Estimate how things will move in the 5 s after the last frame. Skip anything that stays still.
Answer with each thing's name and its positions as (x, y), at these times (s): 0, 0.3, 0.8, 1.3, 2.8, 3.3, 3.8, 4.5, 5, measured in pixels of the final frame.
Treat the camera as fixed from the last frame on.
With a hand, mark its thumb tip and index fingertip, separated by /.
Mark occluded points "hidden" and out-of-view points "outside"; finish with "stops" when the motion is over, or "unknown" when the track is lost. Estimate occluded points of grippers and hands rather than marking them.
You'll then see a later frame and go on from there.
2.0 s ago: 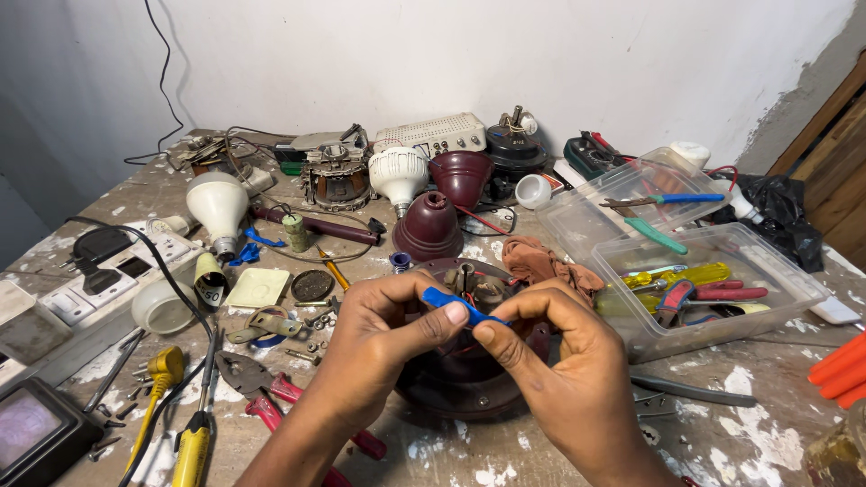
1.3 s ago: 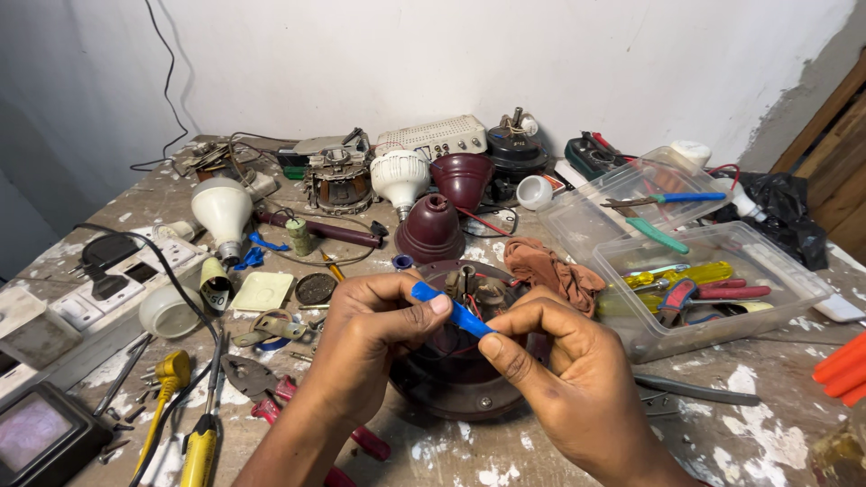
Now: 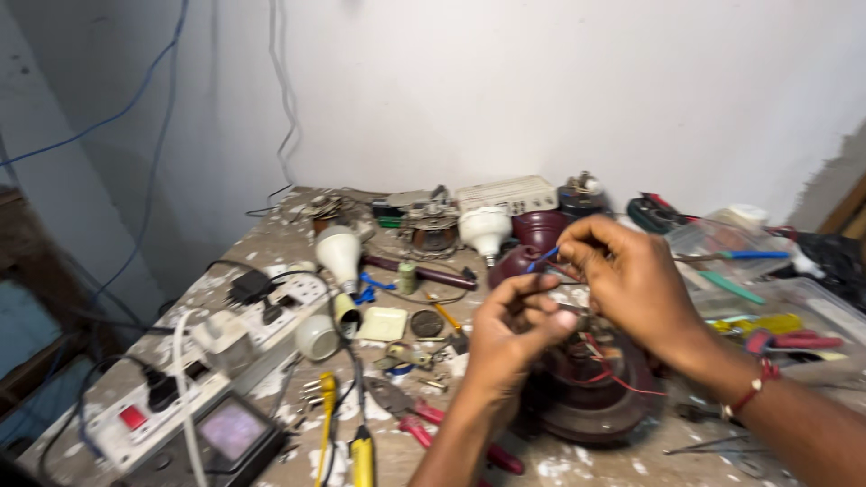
strip of blue tape: (544, 258) (430, 269) (375, 265) (362, 262) (387, 294) stops
maroon ceiling fan motor: (595, 376) (595, 376) (595, 376) (595, 376) (595, 376) (577, 375) (572, 373) (583, 386) (575, 393)
left hand: (567, 322)/(552, 289) (492, 303)/(481, 288) (474, 306)/(462, 299) (463, 307)/(454, 296) (541, 312)/(541, 307) (563, 328)/(559, 314) (507, 296)/(519, 303) (577, 351)/(563, 324) (557, 340)/(553, 332)
right hand: (566, 252)/(563, 247) (440, 255)/(424, 240) (378, 243)/(377, 242) (376, 249)/(367, 243) (611, 310)/(604, 292) (617, 338)/(613, 317) (620, 345)/(620, 325) (611, 374)/(625, 352) (617, 384)/(611, 354)

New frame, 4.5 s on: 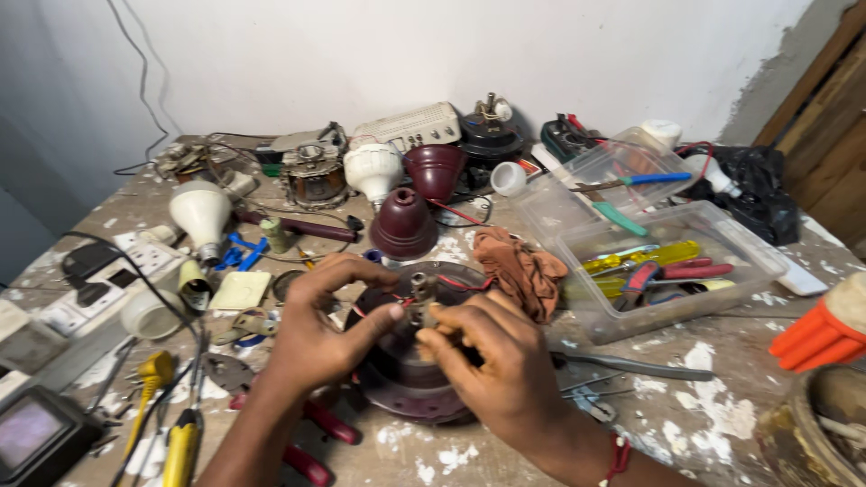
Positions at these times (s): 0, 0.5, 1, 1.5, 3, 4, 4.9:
yellow tester screwdriver: (608, 262) (608, 262) (608, 262) (608, 262) (597, 264) (617, 230) (468, 302)
left hand: (399, 312)/(389, 282) (391, 299)/(387, 290) (404, 321)/(399, 286) (408, 320)/(396, 285) (405, 325)/(383, 324) (409, 317)/(384, 315) (407, 308)/(383, 309)
right hand: (425, 337)/(436, 312) (424, 350)/(413, 318) (468, 318)/(465, 298) (452, 313)/(453, 292) (596, 280)/(578, 255) (634, 195)/(641, 183) (507, 264)/(510, 265)

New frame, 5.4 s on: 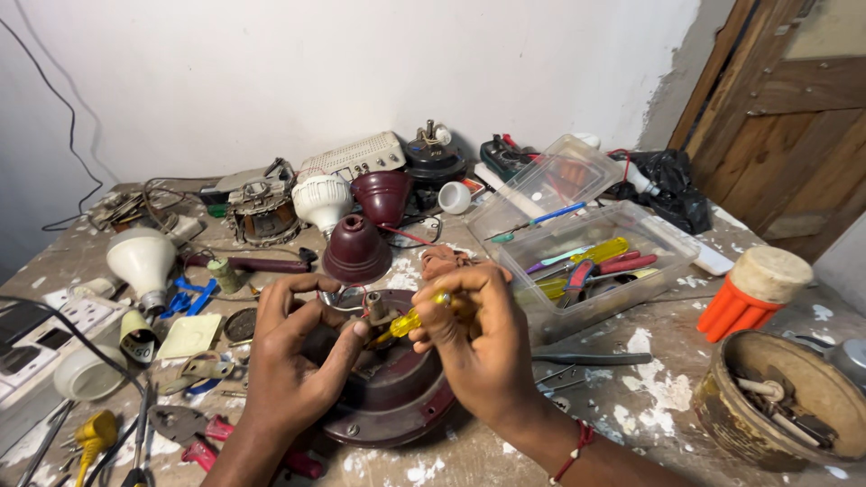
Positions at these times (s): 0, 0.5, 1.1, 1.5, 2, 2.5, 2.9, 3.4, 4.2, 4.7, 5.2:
maroon ceiling fan motor: (383, 371) (384, 367) (390, 353) (381, 336) (383, 340) (387, 351) (390, 355) (384, 351) (390, 344) stops
yellow tester screwdriver: (413, 321) (411, 343) (435, 305) (431, 290) (432, 302) (438, 314) (436, 324) (417, 332) (423, 325) stops
left hand: (360, 329)/(338, 329) (362, 325)/(342, 324) (363, 314)/(344, 319) (355, 297)/(344, 310) (355, 299)/(343, 309) (366, 312)/(351, 318) (367, 321)/(349, 318) (360, 315)/(348, 318) (369, 306)/(354, 313) stops
right hand: (427, 309)/(437, 290) (389, 355)/(415, 322) (446, 286)/(447, 290) (439, 272)/(449, 273) (435, 309)/(442, 292) (443, 320)/(447, 305) (446, 329)/(450, 317) (429, 355)/(421, 342) (438, 333)/(440, 319) (434, 335)/(438, 321) (429, 335)/(439, 317)

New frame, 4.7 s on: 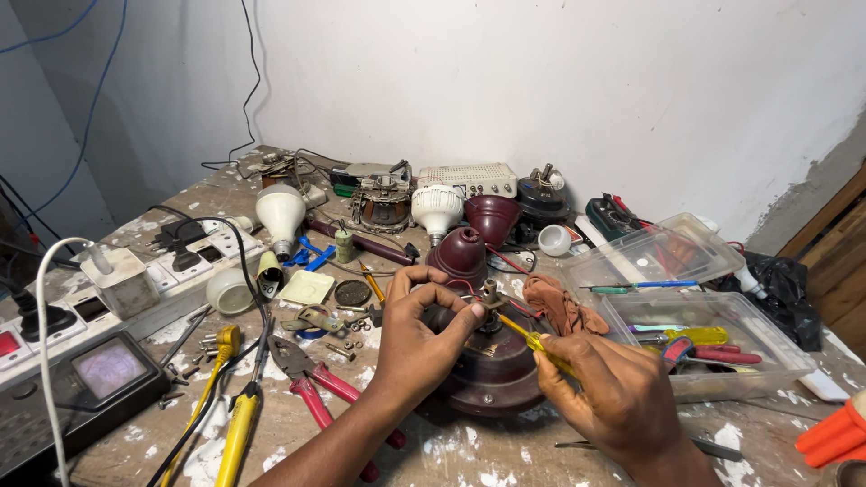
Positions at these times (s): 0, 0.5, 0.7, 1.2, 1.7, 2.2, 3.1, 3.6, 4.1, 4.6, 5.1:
yellow tester screwdriver: (540, 345) (540, 348) (542, 346) (531, 340) (534, 344) (487, 403) outside (472, 395) (542, 334) (577, 341) (556, 354)
left hand: (478, 312)/(462, 314) (476, 312)/(461, 315) (475, 313)/(460, 317) (471, 309)/(456, 310) (469, 316)/(456, 313) (474, 331)/(459, 328) (479, 327)/(465, 322) (470, 329)/(457, 323) (471, 331)/(455, 328) (471, 334)/(458, 329) (473, 315)/(465, 319)
right hand: (541, 359)/(554, 347) (536, 357)/(551, 344) (536, 353)/(552, 344) (538, 370)/(538, 348) (531, 361)/(544, 343) (520, 392)/(505, 355) outside (469, 408)/(470, 385) (542, 350)/(564, 298) (577, 338)/(606, 334) (557, 362)/(571, 350)

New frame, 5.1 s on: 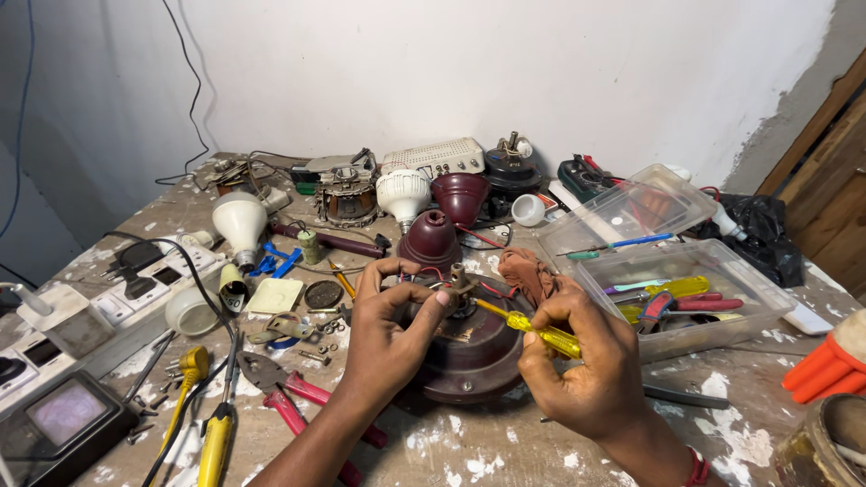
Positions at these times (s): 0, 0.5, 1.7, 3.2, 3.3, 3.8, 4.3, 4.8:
yellow tester screwdriver: (530, 327) (526, 327) (516, 334) (513, 325) (513, 327) (521, 324) stops
right hand: (532, 335)/(544, 322) (525, 330)/(544, 320) (502, 335)/(523, 315) (507, 334)/(518, 311) (506, 336)/(516, 315) (518, 325)/(528, 311) (519, 325)/(530, 314) (519, 324)/(533, 317)

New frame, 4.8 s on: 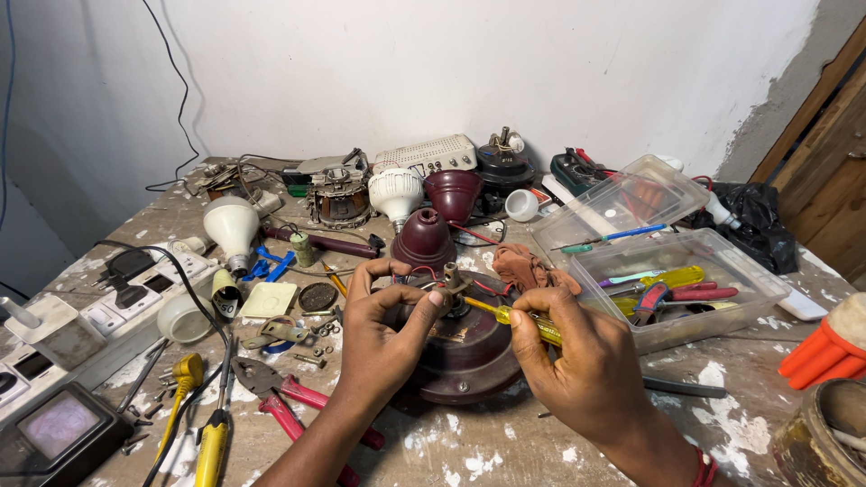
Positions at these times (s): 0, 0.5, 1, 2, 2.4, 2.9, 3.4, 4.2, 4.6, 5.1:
maroon ceiling fan motor: (455, 340) (450, 328) (445, 321) (448, 320) (450, 315) (468, 323) (460, 329) (457, 322) stops
yellow tester screwdriver: (516, 319) (497, 316) (482, 310) (495, 295) (500, 290) (435, 351) (472, 316) (518, 297) (509, 302) (504, 304)
left hand: (437, 299)/(433, 302) (427, 286)/(422, 291) (410, 276)/(409, 285) (414, 275)/(415, 282) (418, 271)/(417, 281) (436, 284)/(427, 285) (435, 283)/(426, 280) (426, 275)/(421, 279) stops
right hand: (514, 316)/(526, 308) (489, 321)/(507, 308) (459, 318)/(482, 304) (485, 299)/(497, 287) (498, 300)/(508, 274) (449, 358)/(458, 338) (499, 340)/(492, 309) (524, 309)/(527, 283) (512, 314)/(515, 287) (505, 317)/(509, 290)

